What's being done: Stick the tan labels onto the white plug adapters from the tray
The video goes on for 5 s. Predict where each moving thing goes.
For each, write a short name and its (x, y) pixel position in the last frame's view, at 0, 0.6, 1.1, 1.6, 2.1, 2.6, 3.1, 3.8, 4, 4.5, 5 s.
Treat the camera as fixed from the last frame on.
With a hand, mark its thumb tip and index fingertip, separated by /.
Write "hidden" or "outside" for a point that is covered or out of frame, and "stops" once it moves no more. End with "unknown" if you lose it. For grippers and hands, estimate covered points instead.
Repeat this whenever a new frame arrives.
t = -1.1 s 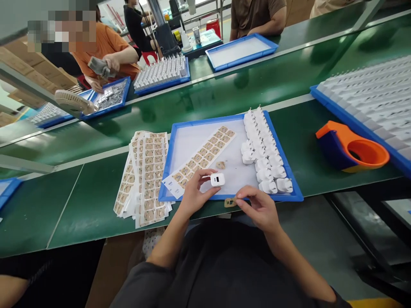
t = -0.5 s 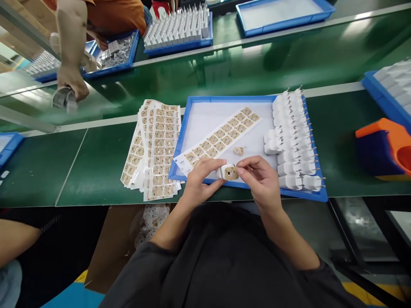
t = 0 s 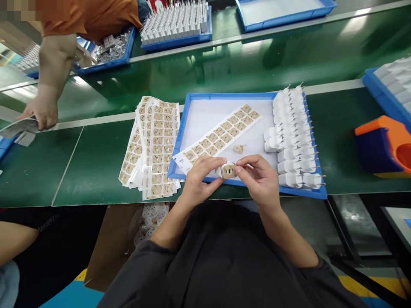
white plug adapter: (224, 170) (223, 170) (223, 167) (225, 170) (223, 170) (178, 153) (95, 165) (90, 168) stops
tan label: (229, 171) (225, 170) (224, 169) (226, 173) (224, 173) (236, 147) hidden hidden hidden hidden hidden
left hand: (225, 176)/(228, 162) (223, 174)/(226, 162) (226, 173)/(220, 164) (225, 172)/(226, 169) (225, 176)/(222, 168) (179, 158)/(167, 146) (103, 166)/(86, 167) (180, 165)/(176, 155) (188, 162)/(180, 146) (174, 160)/(169, 146) (187, 161)/(174, 144)
right hand: (236, 166)/(238, 166) (230, 166)/(233, 163) (226, 171)/(226, 161) (232, 168)/(230, 165) (232, 167)/(230, 165) (241, 152)/(239, 145) (231, 157)/(227, 152) (198, 164)/(191, 158) (197, 163)/(191, 157) (196, 165)/(187, 159) (194, 163)/(185, 159)

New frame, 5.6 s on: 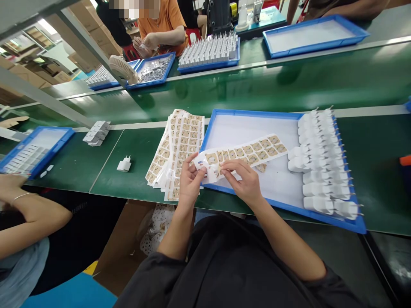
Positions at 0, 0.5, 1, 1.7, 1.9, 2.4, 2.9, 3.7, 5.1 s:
white plug adapter: (298, 164) (298, 164) (298, 164) (298, 164) (298, 164) (270, 165) (245, 166) (225, 188) (223, 189)
tan label: (217, 171) (237, 183) (222, 182) (201, 182) (212, 187) (244, 197) (243, 199) (230, 189) (226, 189)
long strip of tan labels: (241, 157) (242, 156) (217, 155) (201, 156) (206, 162) stops
blue plastic tray: (271, 163) (269, 163) (239, 158) (217, 155) (229, 157) stops
stack of tan label sheets: (177, 152) (177, 152) (163, 154) (148, 157) (155, 156) stops
left hand: (206, 166)/(197, 153) (199, 173)/(209, 162) (177, 176)/(187, 163) (168, 176)/(175, 167) (174, 177)/(179, 171) (257, 165)/(271, 148) (250, 174)/(248, 158) (230, 193)/(230, 179) (229, 194)/(232, 179)
right hand: (226, 169)/(222, 170) (245, 185)/(243, 181) (219, 180)/(216, 178) (208, 183)/(206, 183) (218, 188)/(215, 188) (250, 199)/(248, 199) (251, 201)/(250, 202) (238, 187)/(237, 186) (231, 185)/(232, 184)

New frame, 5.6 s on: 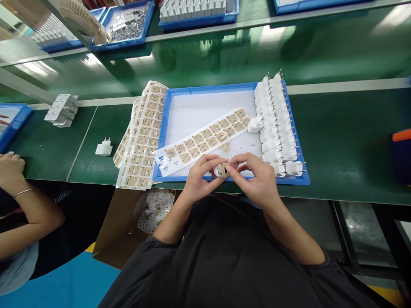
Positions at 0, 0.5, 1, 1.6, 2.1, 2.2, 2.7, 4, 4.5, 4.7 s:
white plug adapter: (220, 170) (223, 168) (220, 169) (219, 169) (177, 150) (137, 144) (104, 146) (92, 149) stops
tan label: (223, 170) (224, 169) (221, 173) (221, 172) (225, 147) (225, 146) (226, 146) hidden hidden hidden
tan label: hidden hidden hidden hidden hidden hidden hidden hidden (198, 154) (211, 169)
left hand: (226, 176)/(229, 161) (225, 174)/(226, 162) (223, 171)/(223, 165) (224, 175)/(221, 163) (179, 158)/(165, 146) (144, 151)/(128, 142) (111, 146)/(101, 150) (167, 158)/(163, 151) (161, 149)/(159, 144) (194, 137)/(194, 124)
right hand: (230, 167)/(229, 166) (221, 173)/(226, 160) (227, 166)/(224, 163) (227, 166)/(225, 164) (233, 149)/(230, 144) (233, 149)/(229, 144) (233, 153)/(228, 151) (172, 160)/(166, 160) (206, 157)/(204, 158) (218, 165)/(217, 167)

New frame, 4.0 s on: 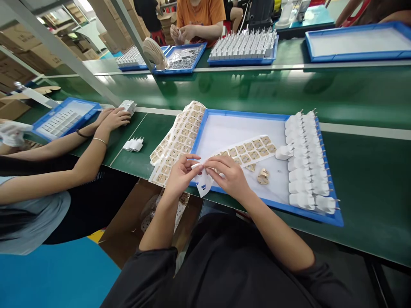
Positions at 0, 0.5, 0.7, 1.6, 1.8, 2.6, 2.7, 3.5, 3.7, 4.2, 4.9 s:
white plug adapter: (284, 152) (284, 152) (284, 152) (247, 175) (248, 178) (247, 182) (247, 182) (244, 181) (246, 179) (245, 182) (243, 183)
tan label: hidden (231, 169) (239, 184) (256, 195) (256, 195) (256, 183) (255, 183) (247, 182) (248, 179) (247, 185) (247, 183)
left hand: (204, 166)/(199, 159) (195, 157)/(193, 153) (227, 153)/(228, 142) (248, 181)/(243, 167) (252, 189)/(248, 171) (250, 188)/(252, 175) (249, 188)/(252, 175) (248, 186)/(249, 174) (246, 185)/(244, 172) (246, 184)/(247, 178) (247, 188)/(245, 175)
right hand: (208, 168)/(203, 168) (238, 173)/(236, 173) (246, 183)/(245, 184) (263, 190)/(264, 189) (265, 188)/(264, 188) (265, 178)/(265, 179) (265, 178)/(264, 179) (254, 177)/(257, 172) (246, 183)/(247, 170) (252, 178)/(249, 176) (256, 184)/(254, 184)

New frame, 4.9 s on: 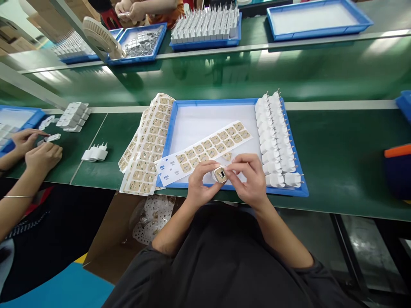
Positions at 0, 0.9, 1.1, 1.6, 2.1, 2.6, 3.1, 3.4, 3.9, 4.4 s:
white plug adapter: (218, 175) (105, 152) (102, 152) stops
white plug adapter: (275, 181) (275, 181) (275, 181) (275, 181) (275, 181) (275, 181) (272, 176) (270, 174) (222, 161) (221, 168)
tan label: (220, 175) (228, 157) (227, 156) hidden hidden hidden hidden hidden hidden hidden
tan label: hidden hidden hidden hidden (178, 176) (194, 171) (209, 218) (223, 218) (222, 186) (233, 177)
long strip of tan labels: (204, 153) (204, 153) (204, 153) (197, 152) (195, 157) (196, 150) (199, 152) stops
left hand: (223, 178)/(218, 166) (110, 150)/(101, 152) (117, 147)/(110, 147) (167, 159)/(162, 158) (168, 164)/(168, 154) (162, 155)/(156, 148) (275, 181)/(288, 183) (266, 180)/(270, 178) (225, 173)/(217, 158) (228, 177)/(223, 162)
right hand: (228, 174)/(226, 174) (236, 160)/(232, 157) (234, 161)/(230, 158) (210, 165)/(205, 164) (175, 163)/(170, 165) (205, 170)/(203, 171) (214, 214)/(215, 218) (227, 215)/(224, 216) (229, 180)/(229, 179) (239, 172)/(240, 172)

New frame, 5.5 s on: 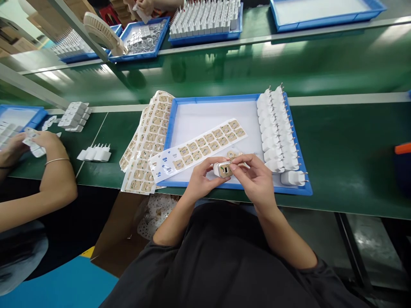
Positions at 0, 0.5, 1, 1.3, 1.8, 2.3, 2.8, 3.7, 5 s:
white plug adapter: (221, 169) (220, 169) (219, 169) (221, 168) (221, 171) (222, 172) (221, 171) (151, 154) (100, 155)
tan label: (225, 170) (223, 169) (221, 170) (223, 168) (222, 173) (223, 174) (222, 171) (234, 149) hidden
left hand: (230, 179)/(226, 161) (230, 177)/(225, 161) (229, 177)/(223, 161) (225, 177)/(220, 162) (226, 176)/(224, 166) (226, 177)/(223, 166) (226, 178)/(220, 165) (161, 158)/(145, 149) (167, 156)/(163, 156)
right hand: (232, 165)/(232, 164) (228, 165)/(231, 163) (225, 165)/(227, 160) (220, 173)/(223, 162) (222, 168)/(225, 164) (229, 166)/(227, 165) (225, 172)/(223, 163) (241, 156)/(238, 150) (202, 169)/(198, 169)

